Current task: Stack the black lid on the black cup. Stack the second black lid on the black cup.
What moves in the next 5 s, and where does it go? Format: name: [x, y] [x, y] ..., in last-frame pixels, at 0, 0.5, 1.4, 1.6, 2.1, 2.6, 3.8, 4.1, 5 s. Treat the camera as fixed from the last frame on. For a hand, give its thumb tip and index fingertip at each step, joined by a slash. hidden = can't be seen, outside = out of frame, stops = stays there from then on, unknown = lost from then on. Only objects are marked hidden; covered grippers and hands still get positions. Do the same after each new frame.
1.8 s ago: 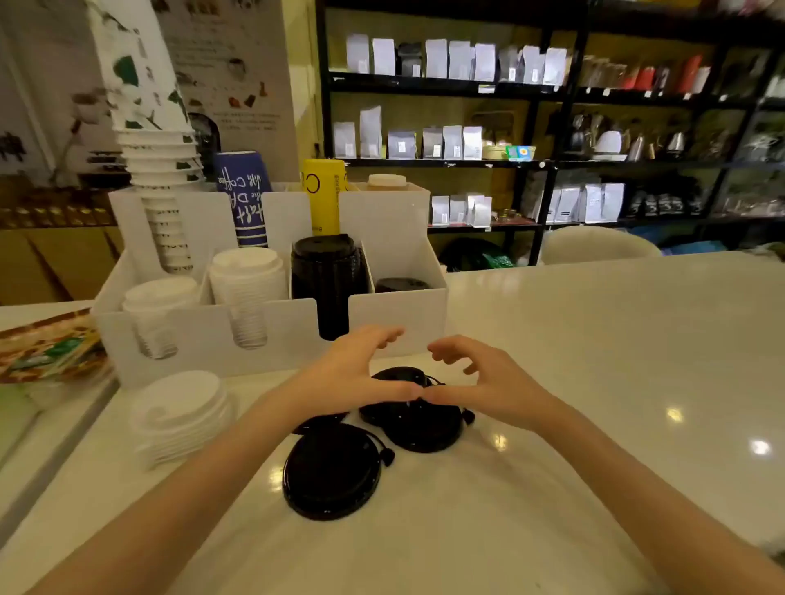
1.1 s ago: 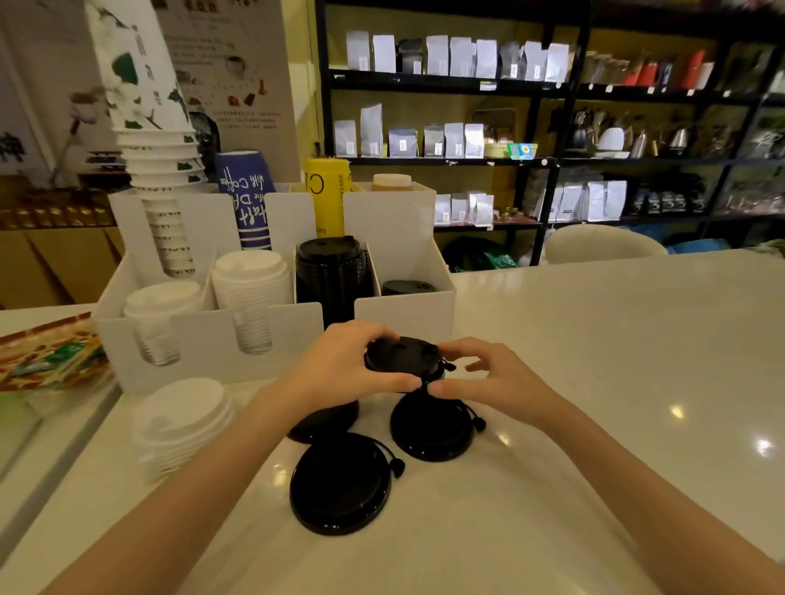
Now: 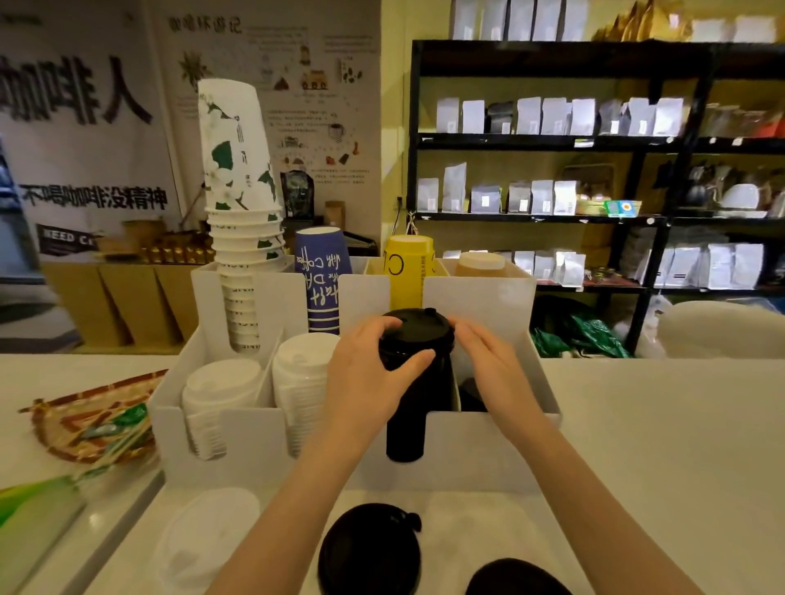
black cup lid: [416, 331] [403, 342] [401, 346] [401, 346] [401, 346] [401, 346] hidden hidden hidden
black cup lid: [369, 552] [369, 552] [369, 552] [369, 552] [372, 541] [375, 455] [404, 336] [403, 338] [401, 343]
left hand: [431, 346]/[404, 312] [409, 356]/[392, 326] [379, 471]/[379, 418] [366, 561]/[368, 484] outside/[357, 504] [371, 531]/[358, 432] [396, 356]/[386, 317] [393, 353]/[391, 322] [544, 529]/[513, 420]
right hand: [456, 323]/[436, 314] [456, 332]/[434, 348] [396, 423]/[380, 382] [399, 489]/[382, 454] [399, 551]/[390, 526] [411, 440]/[392, 396] [455, 325]/[436, 312] [445, 330]/[418, 327] [560, 512]/[589, 426]

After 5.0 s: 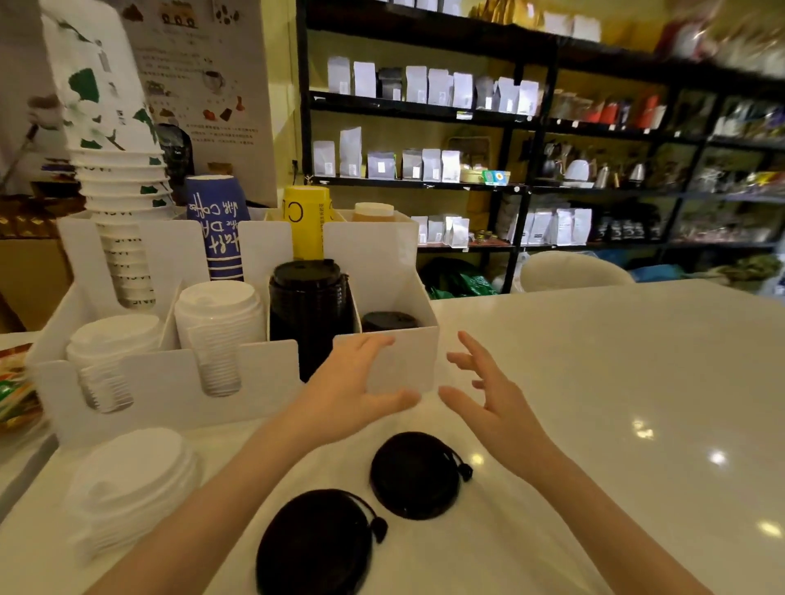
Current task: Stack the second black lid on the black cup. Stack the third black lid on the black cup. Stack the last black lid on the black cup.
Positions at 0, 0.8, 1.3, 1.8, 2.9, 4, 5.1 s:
black cup lid: [415, 474] [417, 449] [376, 331] [321, 245] [308, 272] stops
black cup lid: [314, 547] [314, 547] [314, 547] [314, 547] [314, 547] [314, 547] [322, 464]
left hand: [424, 392]/[402, 327] [424, 494]/[417, 396] [387, 369]/[363, 277] [339, 268]/[301, 208] [323, 280]/[287, 239] [319, 397]/[304, 328] [330, 530]/[305, 422]
right hand: [436, 383]/[455, 322] [451, 445]/[432, 440] [417, 307]/[402, 298] [368, 221]/[340, 210] [349, 254]/[325, 257] [351, 390]/[362, 323] [347, 425]/[325, 407]

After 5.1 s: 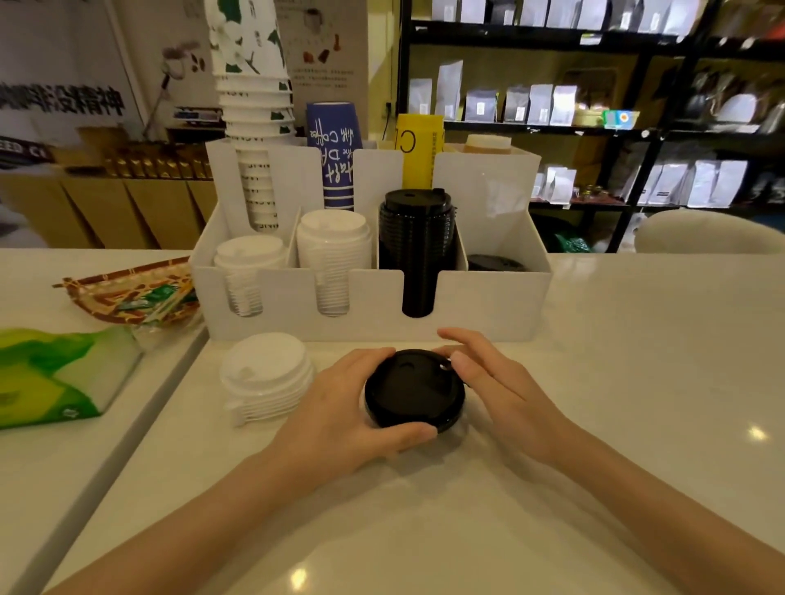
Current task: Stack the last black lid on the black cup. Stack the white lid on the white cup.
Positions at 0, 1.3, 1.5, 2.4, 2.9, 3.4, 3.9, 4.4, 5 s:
black cup lid: [415, 390] [425, 194] [425, 195] [417, 196] stops
small stack of white lids: [266, 374] [266, 374] [266, 374] [266, 374] [268, 368] [241, 301] [240, 205] [248, 232] [249, 235]
left hand: [440, 437]/[413, 343] [443, 201]/[416, 175] [441, 205]/[417, 176] [297, 297]/[271, 253] [291, 414]/[244, 325] [267, 351]/[224, 275] [254, 231]/[224, 179] [262, 250]/[237, 212] [249, 280]/[236, 211]
right hand: [454, 351]/[430, 333] [461, 183]/[432, 177] [460, 185]/[431, 179] [307, 306]/[306, 247] [281, 389]/[285, 323] [273, 288]/[258, 262] [258, 179]/[256, 172] [279, 212]/[273, 218] [271, 211]/[269, 220]

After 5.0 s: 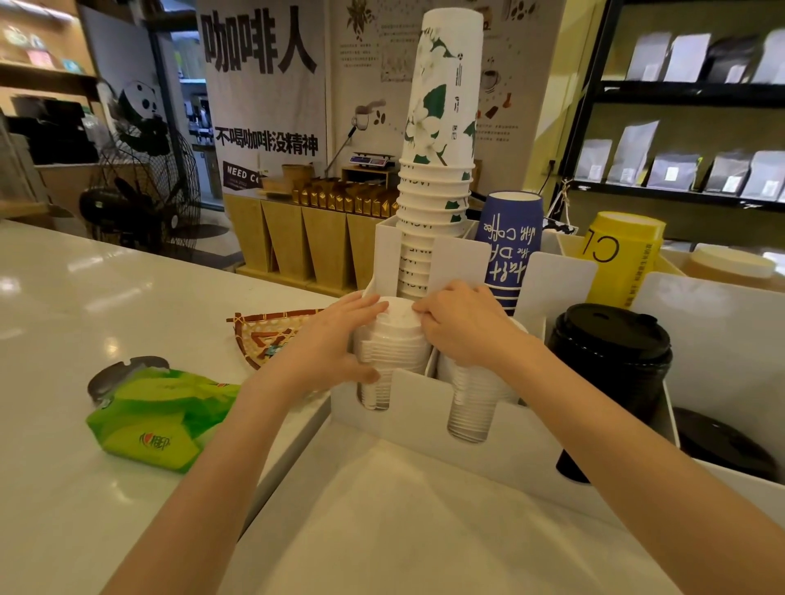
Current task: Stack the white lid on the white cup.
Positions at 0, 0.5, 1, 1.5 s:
left hand: [383, 375]/[388, 296] [401, 358]/[400, 295] [386, 373]/[393, 300] [396, 374]/[390, 292]
right hand: [423, 306]/[417, 309] [412, 309]/[418, 323] [411, 309]/[411, 311] [440, 313]/[433, 273]

